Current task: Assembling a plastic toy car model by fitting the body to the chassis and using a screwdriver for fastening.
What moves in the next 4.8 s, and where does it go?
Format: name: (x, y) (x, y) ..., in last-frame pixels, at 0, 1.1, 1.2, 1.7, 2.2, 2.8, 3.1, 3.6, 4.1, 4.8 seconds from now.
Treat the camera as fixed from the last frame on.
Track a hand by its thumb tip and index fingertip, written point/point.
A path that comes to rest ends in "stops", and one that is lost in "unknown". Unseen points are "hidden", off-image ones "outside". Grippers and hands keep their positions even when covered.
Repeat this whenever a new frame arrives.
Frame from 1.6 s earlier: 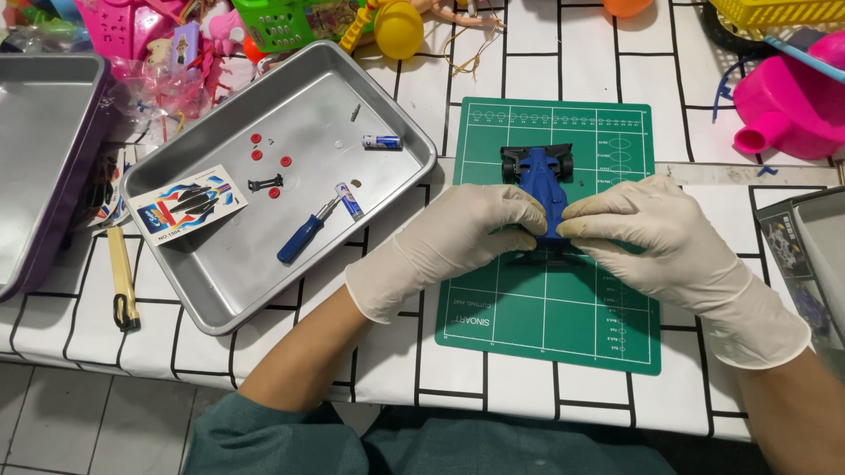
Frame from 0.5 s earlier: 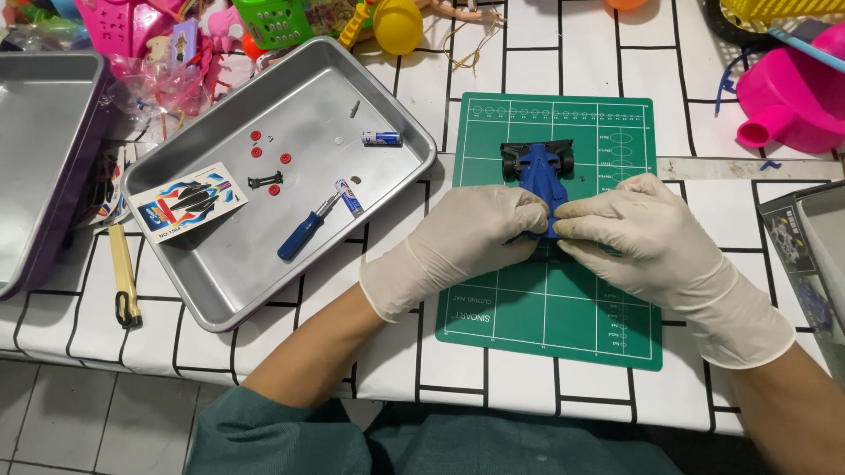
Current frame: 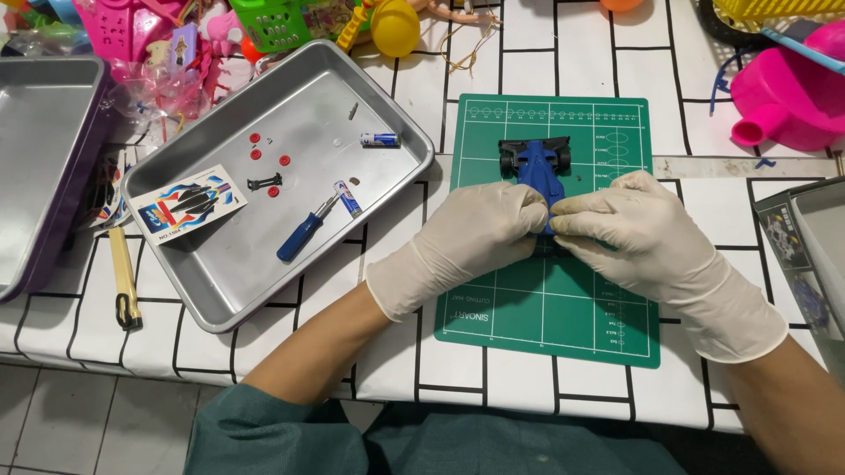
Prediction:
left hand: (526, 236)/(538, 222) (528, 237)/(533, 222) (528, 236)/(530, 222) (530, 238)/(531, 224) (529, 241)/(526, 228) (528, 239)/(525, 228) (526, 236)/(530, 224) (537, 239)/(546, 194) (536, 233)/(534, 196) (358, 141)/(363, 116)
right hand: (556, 235)/(551, 224) (554, 233)/(549, 226) (555, 232)/(548, 225) (555, 232)/(548, 226) (555, 233)/(549, 226) (556, 227)/(549, 227) (555, 229)/(552, 224) (561, 228)/(561, 204) (572, 222)/(569, 204) (597, 186)/(588, 175)

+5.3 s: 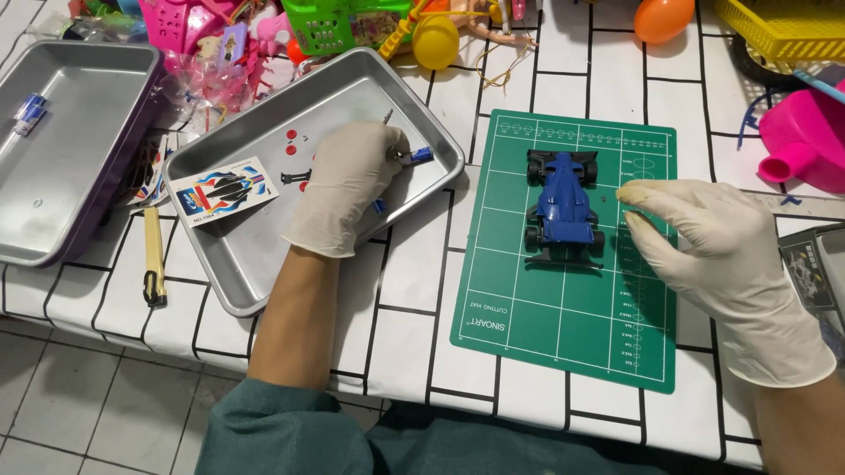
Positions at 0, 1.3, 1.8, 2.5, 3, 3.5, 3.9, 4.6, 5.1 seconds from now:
blue and white AA battery: (417, 157) (379, 114) stops
left hand: (397, 164)/(404, 157) (276, 169)/(300, 157) (279, 168)/(304, 157) (446, 136)/(456, 132) (499, 242)/(540, 226) (506, 239)/(533, 233) (506, 238)/(532, 234) (512, 268)/(562, 249) (507, 266)/(561, 245)
right hand: (629, 205)/(621, 194) (630, 204)/(624, 194) (631, 202)/(625, 194) (633, 198)/(622, 194) (580, 241)/(576, 221) (577, 242)/(573, 222) (577, 243)/(574, 222) (572, 244)/(568, 213) (580, 245)/(568, 215)

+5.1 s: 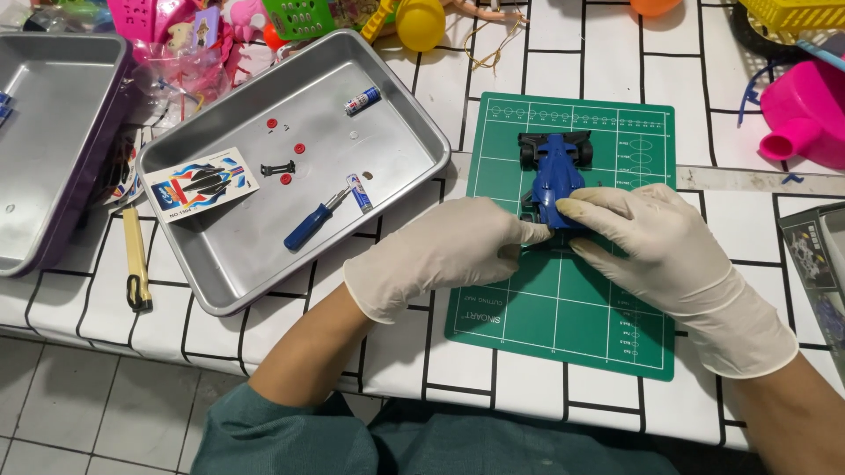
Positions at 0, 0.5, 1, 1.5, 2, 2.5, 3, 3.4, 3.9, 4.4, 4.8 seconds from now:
blue car body shell: (557, 182) (558, 183) (557, 184) (555, 186) (554, 182) (555, 184) (562, 178) (637, 148) (627, 161) stops
black plastic retaining bar: (277, 168) (277, 168) (277, 168) (277, 168) (277, 168) (277, 168) (277, 168) (277, 168) (279, 169) (280, 170) (359, 170)
left hand: (500, 258)/(556, 233) (497, 263)/(553, 236) (504, 266)/(548, 243) (503, 262)/(545, 242) (494, 262)/(550, 236) (491, 258)/(543, 238) (490, 259)/(546, 240) (505, 238)/(521, 235) (276, 156)/(312, 146) (272, 173)/(279, 166) (288, 176)/(288, 171)
right hand: (575, 234)/(563, 203) (570, 229)/(564, 202) (572, 228)/(544, 218) (559, 232)/(566, 175) (579, 231)/(567, 236) (571, 256)/(571, 235) (583, 219)/(577, 200) (647, 192)/(644, 169) (641, 204)/(637, 178) (639, 215)/(639, 177) (639, 200)/(646, 168)

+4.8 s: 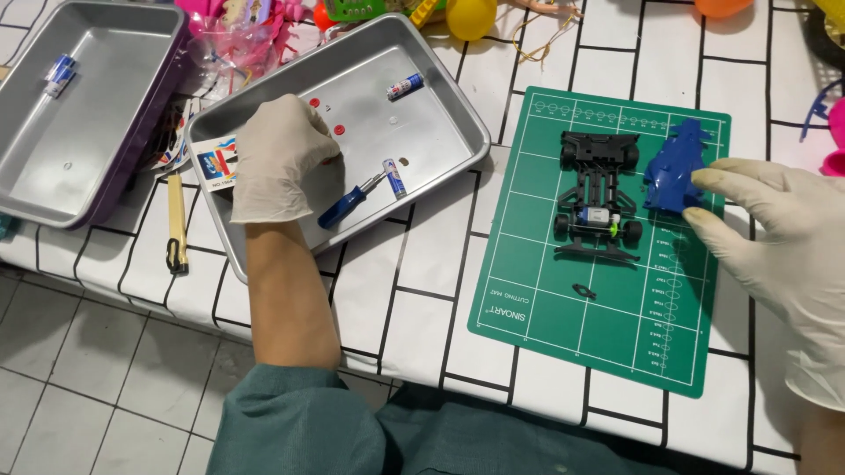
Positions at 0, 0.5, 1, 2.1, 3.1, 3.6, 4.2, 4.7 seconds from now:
blue car body shell: (675, 169) (708, 137) stops
black plastic retaining bar: (406, 153) (580, 164) (615, 166) (602, 170) stops
left hand: (328, 156)/(327, 151) (562, 170)/(574, 162) (593, 166)/(599, 168) (564, 199)/(592, 164) (568, 200)/(590, 172) (563, 200)/(592, 171) (571, 197)/(594, 175) (570, 198)/(595, 171)
right hand: (686, 208)/(699, 175) (666, 179)/(668, 163) (624, 171)/(633, 167) (624, 173)/(606, 176) (617, 177)/(609, 173) (625, 181)/(614, 175) (614, 183)/(614, 158) (613, 185)/(614, 157)

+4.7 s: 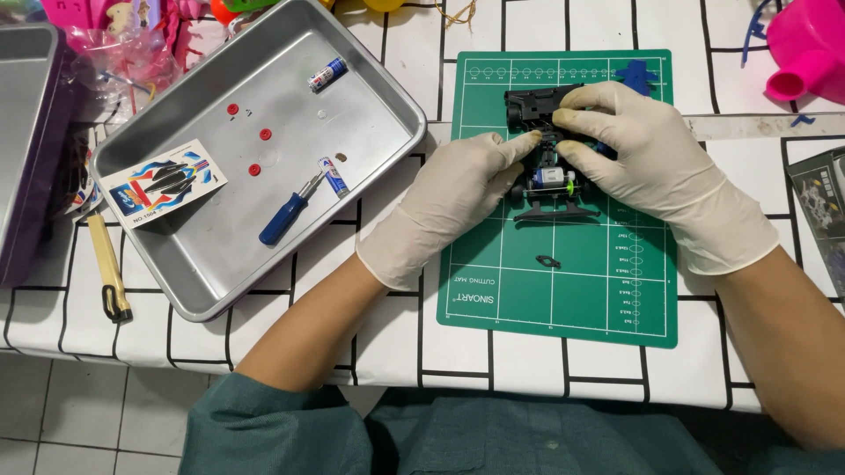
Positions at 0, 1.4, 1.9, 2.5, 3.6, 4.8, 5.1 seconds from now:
blue car body shell: (636, 80) (636, 80) (642, 110) (620, 137) (546, 146) stops
left hand: (520, 165)/(540, 132) (522, 166)/(546, 137) (514, 168)/(538, 128) (515, 170)/(524, 146) (520, 168)/(529, 151) (517, 168)/(541, 137) (518, 169)/(541, 137)
right hand: (560, 145)/(557, 115) (567, 135)/(562, 104) (640, 176)/(651, 79) (644, 201)/(634, 164) (568, 170)/(560, 159) (586, 184)/(565, 166) (597, 177)/(567, 167)

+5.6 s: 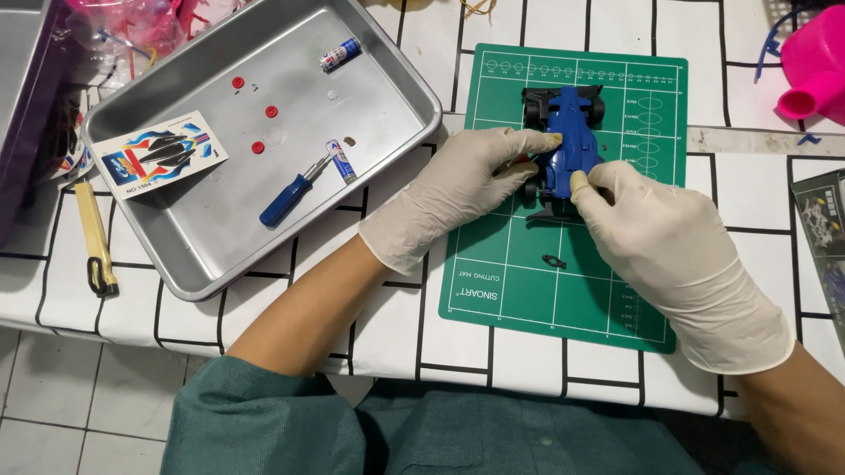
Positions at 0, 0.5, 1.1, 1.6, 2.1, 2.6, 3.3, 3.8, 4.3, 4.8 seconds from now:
small black body latch: (554, 261) (554, 261) (554, 261) (554, 261) (554, 261) (554, 261) hidden hidden (629, 228) (618, 145)
left hand: (538, 170)/(558, 140) (537, 168)/(558, 139) (536, 169)/(558, 140) (536, 170)/(560, 135) (537, 171)/(561, 132) (538, 169)/(562, 133) (534, 155)/(528, 150) (517, 158)/(520, 157) (559, 155)/(534, 137) (578, 153)/(546, 137)
right hand: (592, 181)/(582, 173) (584, 180)/(588, 181) (589, 177)/(590, 184) (593, 191)/(584, 173) (574, 197)/(572, 158) (574, 191)/(570, 165) (572, 263)/(563, 249) (600, 272)/(567, 269) (640, 248)/(626, 236) (635, 151)/(621, 149)

